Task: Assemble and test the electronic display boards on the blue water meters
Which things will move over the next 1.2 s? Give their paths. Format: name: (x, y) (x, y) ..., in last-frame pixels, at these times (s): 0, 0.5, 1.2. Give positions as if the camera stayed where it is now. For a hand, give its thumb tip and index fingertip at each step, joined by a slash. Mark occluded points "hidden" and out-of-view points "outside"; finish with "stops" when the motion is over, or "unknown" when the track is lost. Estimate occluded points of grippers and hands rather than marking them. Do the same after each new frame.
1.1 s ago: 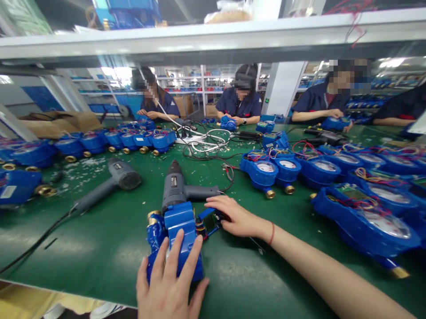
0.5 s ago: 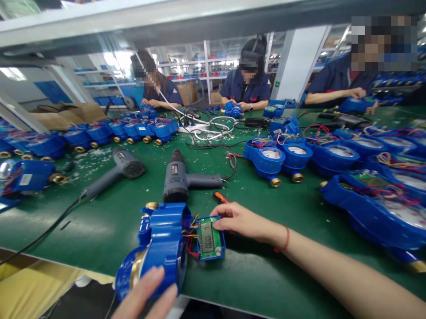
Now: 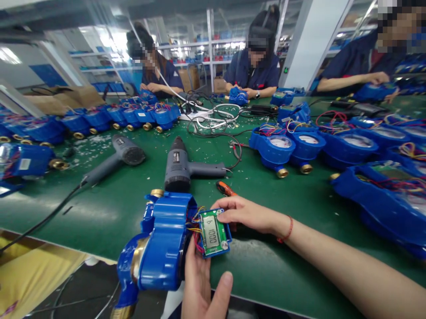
green LCD display board in blue tray: (214, 232) (209, 239) (206, 248)
left hand: (219, 264)/(194, 237) (218, 262)/(184, 244) (218, 255)/(188, 242)
right hand: (213, 221)/(211, 220) (212, 225)/(214, 225) (213, 251)/(215, 241)

